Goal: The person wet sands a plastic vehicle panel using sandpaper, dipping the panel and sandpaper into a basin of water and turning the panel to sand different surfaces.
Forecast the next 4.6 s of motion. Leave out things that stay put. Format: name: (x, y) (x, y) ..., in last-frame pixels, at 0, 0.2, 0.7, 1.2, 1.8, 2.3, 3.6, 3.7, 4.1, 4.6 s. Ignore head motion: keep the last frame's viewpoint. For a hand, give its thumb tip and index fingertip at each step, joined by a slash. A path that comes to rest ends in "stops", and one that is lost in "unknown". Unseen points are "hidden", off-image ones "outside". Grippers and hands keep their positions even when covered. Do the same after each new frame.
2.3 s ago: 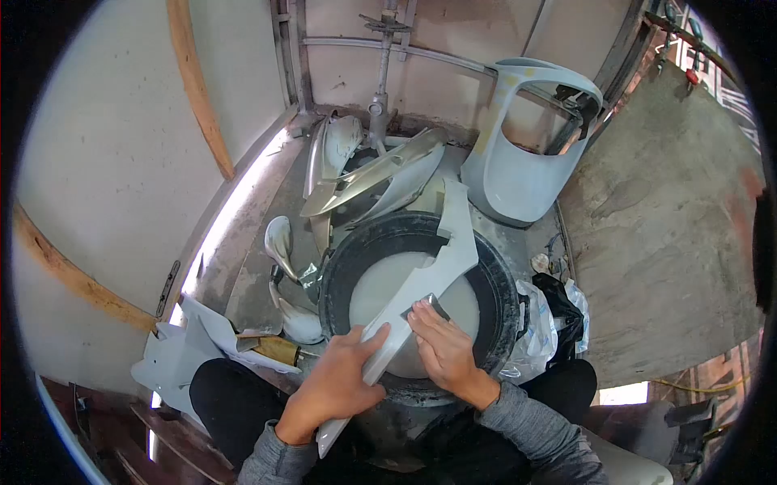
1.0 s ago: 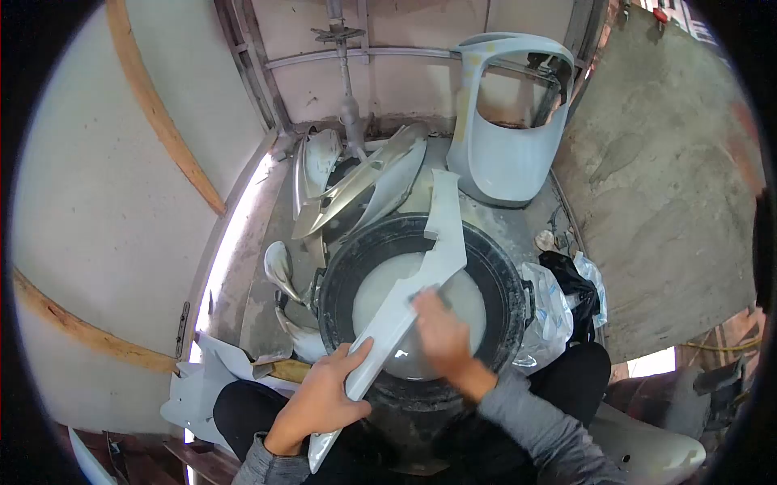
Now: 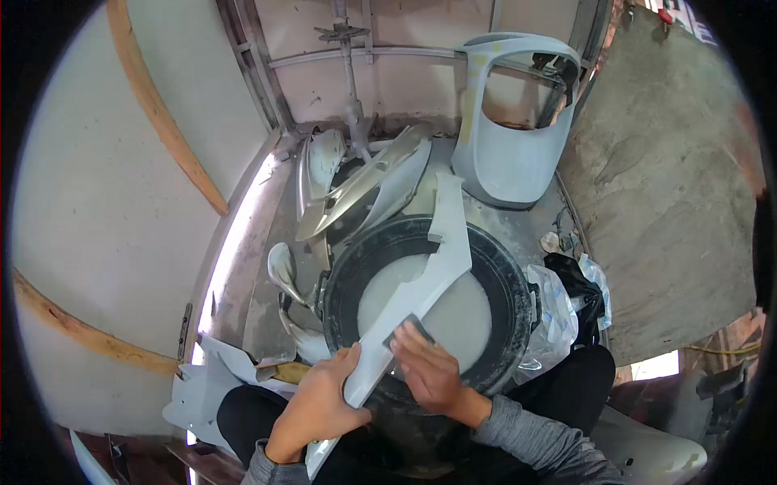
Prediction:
long white plastic panel: (408, 303) (408, 307) (410, 308) (411, 304) (406, 305) (409, 303) (445, 316) (445, 318) (448, 320) (453, 318)
small gray sandpaper piece: (409, 330) (445, 280) (462, 270) (465, 267) (453, 277) (455, 271) (497, 273) (475, 295) (496, 279) (497, 281)
left hand: (366, 408)/(354, 346) (366, 415)/(353, 349) (366, 413)/(353, 348) (365, 413)/(353, 349) (362, 413)/(348, 348) (364, 415)/(351, 348) (375, 430)/(391, 360) (377, 426)/(394, 356) (386, 429)/(398, 360) (388, 423)/(404, 354)
right hand: (416, 338)/(408, 320) (446, 299)/(440, 286) (454, 286)/(452, 271) (458, 282)/(456, 267) (452, 294)/(448, 276) (455, 291)/(453, 273) (492, 291)/(490, 275) (477, 313)/(470, 297) (494, 295)/(490, 281) (492, 295)/(490, 280)

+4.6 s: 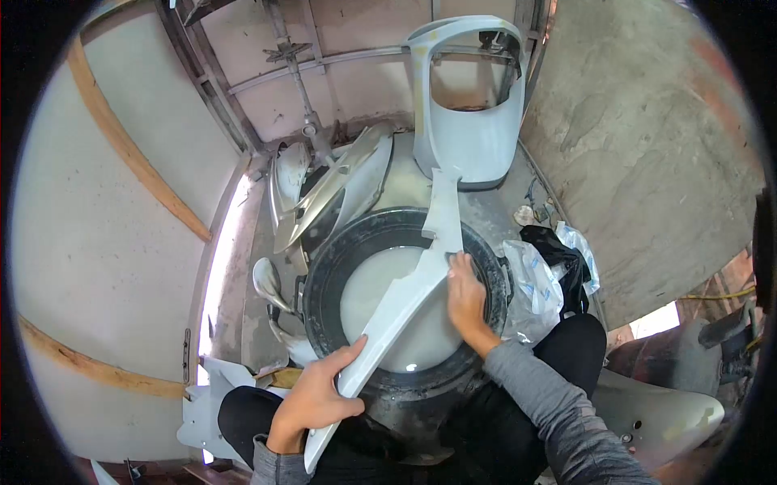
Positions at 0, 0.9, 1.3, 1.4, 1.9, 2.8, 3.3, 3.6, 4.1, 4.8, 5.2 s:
long white plastic panel: (406, 297) (401, 295) (399, 295) (397, 290) (380, 288) (377, 295) (385, 301) (378, 314) (380, 328) stops
small gray sandpaper piece: (458, 258) (455, 258) (429, 271) (450, 247) (431, 225) (412, 248) (439, 248) (424, 277) (413, 288) (388, 314) (354, 369)
left hand: (358, 405)/(364, 337) (350, 402)/(355, 337) (345, 402)/(356, 335) (344, 401)/(355, 335) (327, 398)/(341, 329) (335, 396)/(343, 332) (347, 404)/(342, 340) (350, 407)/(340, 343) (359, 400)/(334, 331) (374, 390)/(328, 329) (338, 350)/(341, 331)
right hand: (454, 272)/(452, 259) (451, 276)/(447, 262) (431, 294)/(422, 278) (448, 266)/(444, 249) (431, 248)/(426, 228) (417, 276)/(408, 255) (438, 267)/(432, 254) (434, 287)/(428, 271) (411, 308)/(404, 289) (390, 339)/(382, 316) (366, 402)/(349, 375)

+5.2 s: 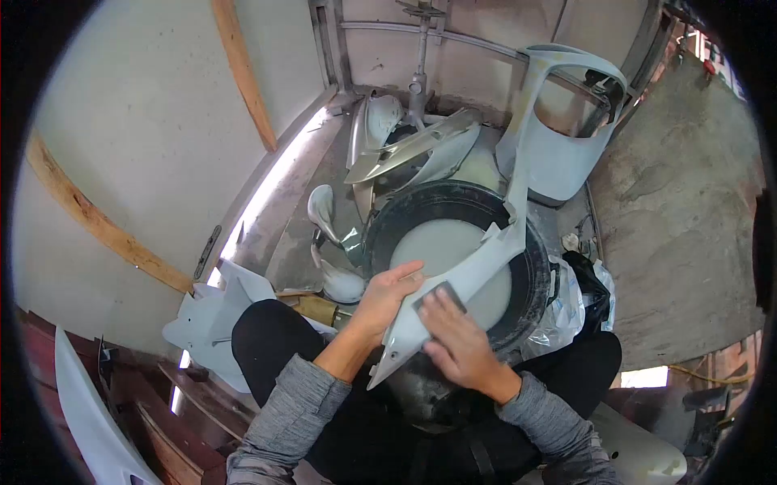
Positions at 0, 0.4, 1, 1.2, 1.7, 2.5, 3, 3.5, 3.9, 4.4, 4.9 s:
long white plastic panel: (467, 276) (463, 282) (468, 270) (475, 266) (489, 262) (485, 254) (481, 254) (481, 258) (486, 252) (488, 249) (479, 251)
small gray sandpaper piece: (439, 299) (409, 335) (451, 272) (453, 281) (453, 286) (472, 260) (461, 262) (449, 266) (455, 255) (463, 251) (485, 252)
left hand: (423, 280)/(423, 266) (414, 263)/(439, 268) (400, 251)/(443, 263) (419, 301)/(440, 267) (422, 329)/(446, 264) (379, 248)/(445, 262) (353, 251)/(442, 265) (356, 246)/(443, 261) (354, 245)/(442, 262) (366, 252)/(442, 263) (410, 310)/(440, 266)
right hand: (437, 337)/(434, 304) (415, 369)/(398, 348) (440, 314)/(438, 284) (443, 325)/(437, 291) (454, 314)/(441, 301) (461, 296)/(452, 278) (455, 292)/(447, 272) (444, 304)/(430, 279) (445, 300)/(429, 276) (454, 293)/(443, 268) (475, 274)/(470, 257)

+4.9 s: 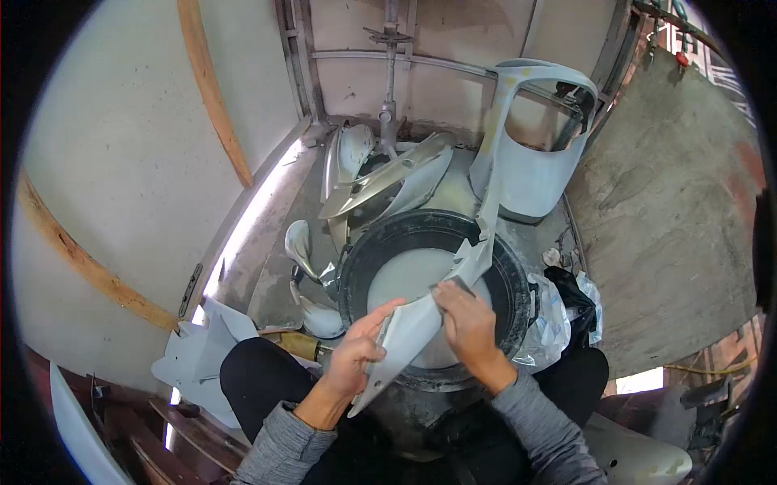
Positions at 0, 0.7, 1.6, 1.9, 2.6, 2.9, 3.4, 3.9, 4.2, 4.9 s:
small gray sandpaper piece: (453, 286) (416, 320) (439, 294) (414, 321) (474, 265) (471, 271) (467, 262) (463, 271) (426, 300) (469, 260)
left hand: (376, 352)/(407, 304) (369, 351)/(404, 301) (373, 347)/(408, 303) (375, 340)/(409, 298) (399, 373)/(419, 312) (392, 363)/(410, 303) (390, 368)/(409, 307) (397, 362)/(404, 306) (401, 358)/(399, 296) (394, 363)/(391, 296)
right hand: (445, 308)/(438, 292) (418, 346)/(406, 339) (434, 318)/(425, 307) (432, 324)/(422, 317) (475, 284)/(467, 270) (469, 287)/(461, 272) (470, 279)/(464, 267) (468, 287)/(456, 277) (442, 318)/(422, 306) (472, 279)/(463, 267)

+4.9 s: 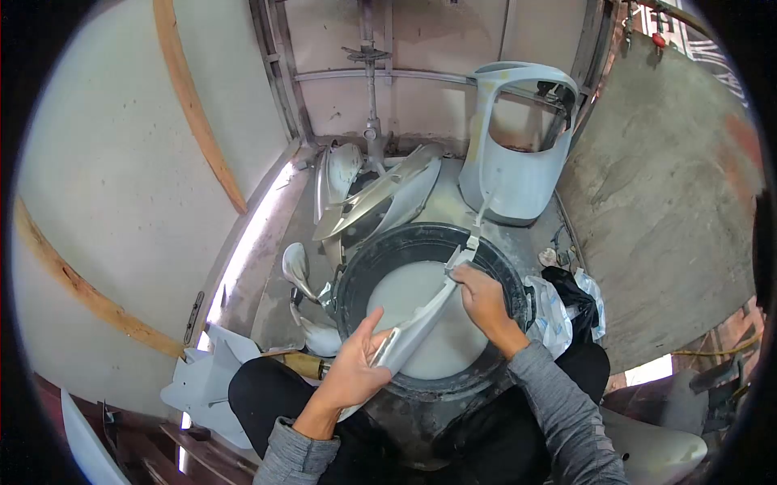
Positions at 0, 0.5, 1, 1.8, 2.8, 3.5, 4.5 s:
long white plastic panel: (429, 313) (419, 312) (422, 314) (442, 305) (450, 300) (455, 307) (363, 247)
small gray sandpaper piece: (456, 270) (438, 297) (436, 300) (423, 312) (429, 311) (488, 306) hidden
left hand: (387, 377)/(381, 313) (373, 371)/(372, 306) (375, 372)/(376, 314) (329, 322)/(376, 316) (378, 351)/(374, 310) (385, 393)/(366, 336) (472, 327)/(463, 328)
right hand: (461, 290)/(451, 279) (440, 327)/(430, 306) (437, 325)/(428, 306) (430, 335)/(421, 321) (435, 328)/(430, 312) (472, 313)/(491, 292) (429, 278)/(421, 267)

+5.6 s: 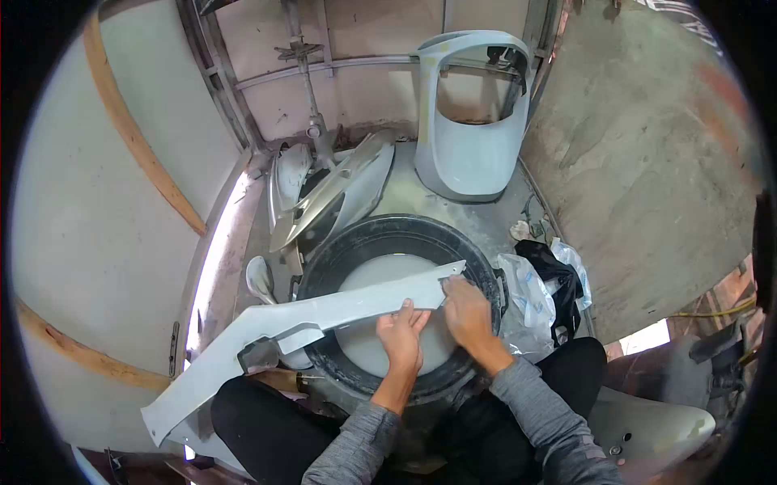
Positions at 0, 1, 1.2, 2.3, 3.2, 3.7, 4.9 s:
long white plastic panel: (316, 315) (363, 317) (375, 319) (375, 323) (349, 326) (405, 296) (405, 291)
small gray sandpaper piece: (450, 283) (473, 260) (469, 275) (469, 274) (460, 274) (454, 259) (483, 234)
left hand: (407, 303)/(403, 296) (423, 282)/(436, 280) (439, 285)/(451, 282) (440, 286)/(454, 290) (394, 326)/(397, 281) (405, 318)/(400, 279) (407, 315)/(400, 293)
right hand: (450, 300)/(446, 285) (470, 276)/(468, 260) (464, 290)/(462, 277) (465, 295)/(463, 276) (453, 295)/(450, 280) (451, 283)/(447, 263) (481, 259)/(470, 239)

